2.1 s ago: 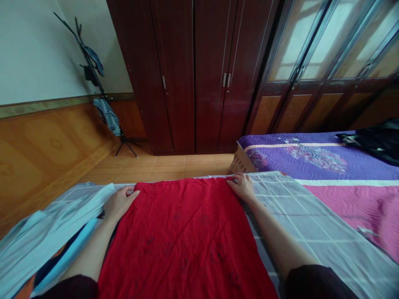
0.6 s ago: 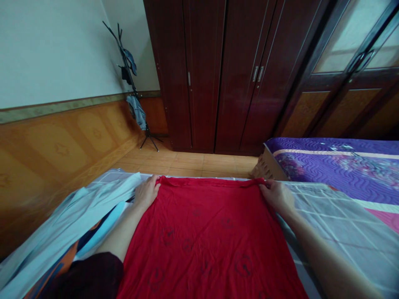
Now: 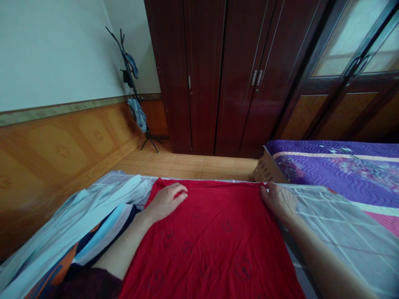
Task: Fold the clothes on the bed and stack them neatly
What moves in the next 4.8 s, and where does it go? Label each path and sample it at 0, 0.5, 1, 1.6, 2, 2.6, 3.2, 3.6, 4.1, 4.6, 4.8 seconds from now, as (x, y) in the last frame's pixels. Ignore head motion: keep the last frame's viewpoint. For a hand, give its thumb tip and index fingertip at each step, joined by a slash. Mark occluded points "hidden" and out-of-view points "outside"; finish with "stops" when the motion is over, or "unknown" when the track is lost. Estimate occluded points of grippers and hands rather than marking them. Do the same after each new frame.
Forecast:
left hand: (182, 194)/(185, 188) (181, 196)/(178, 182) (197, 210)/(196, 191) (197, 212)/(194, 191) (194, 209)/(191, 190) unknown
right hand: (263, 186)/(265, 189) (219, 208)/(222, 190) (222, 209)/(224, 190) (196, 204)/(194, 189) (227, 200)/(233, 186) (251, 233)/(260, 215) (238, 244)/(247, 221) (238, 245)/(247, 222) (205, 262)/(208, 232) outside/(294, 272) outside

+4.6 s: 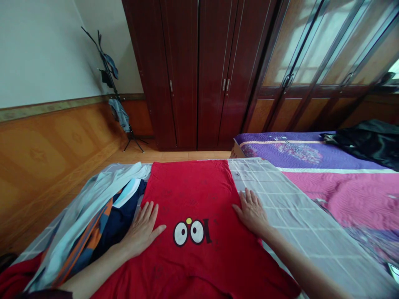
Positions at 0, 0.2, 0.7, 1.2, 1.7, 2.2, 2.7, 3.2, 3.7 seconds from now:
red T-shirt with cartoon eyes: (191, 218) (191, 218) (191, 218) (185, 215) (182, 217) (181, 215) (184, 214) (185, 214) (188, 213)
left hand: (167, 227)/(161, 205) (186, 255)/(186, 223) (235, 277)/(241, 248) (268, 267)/(260, 259) (241, 231)/(238, 233) (223, 220)/(225, 221) (249, 226)/(248, 227) (253, 237)/(254, 236) (254, 242)/(253, 237)
right hand: (231, 206)/(236, 192) (201, 245)/(197, 218) (241, 189)/(237, 186) (234, 175)/(233, 177) (232, 174)/(232, 176) (233, 174)/(232, 176) (232, 173)/(232, 176) (233, 175)/(233, 174) (235, 177)/(233, 179)

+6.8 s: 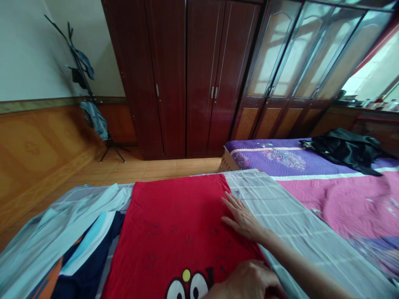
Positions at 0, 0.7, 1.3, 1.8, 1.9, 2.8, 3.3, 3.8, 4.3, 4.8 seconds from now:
red T-shirt with cartoon eyes: (185, 251) (186, 295) outside outside outside (188, 297) (188, 288) (193, 290) (192, 288) (188, 288)
right hand: (222, 218)/(221, 198) outside outside outside outside (263, 275)/(251, 262) (253, 270)/(252, 270) (251, 269)/(251, 272) (248, 266)/(246, 262) (234, 288)/(232, 243)

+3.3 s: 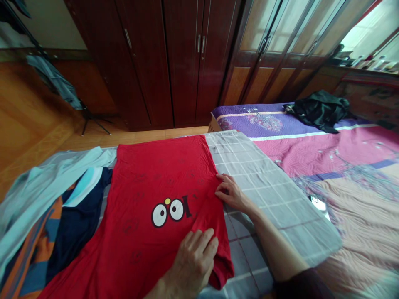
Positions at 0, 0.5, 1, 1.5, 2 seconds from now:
left hand: (205, 250)/(217, 239) (196, 233)/(205, 230) (211, 261)/(219, 261) (217, 266)/(216, 264) (187, 223)/(189, 223)
right hand: (217, 193)/(216, 194) (215, 192)/(215, 194) (213, 191)/(213, 189) (202, 203)/(202, 178) (202, 201)/(201, 180)

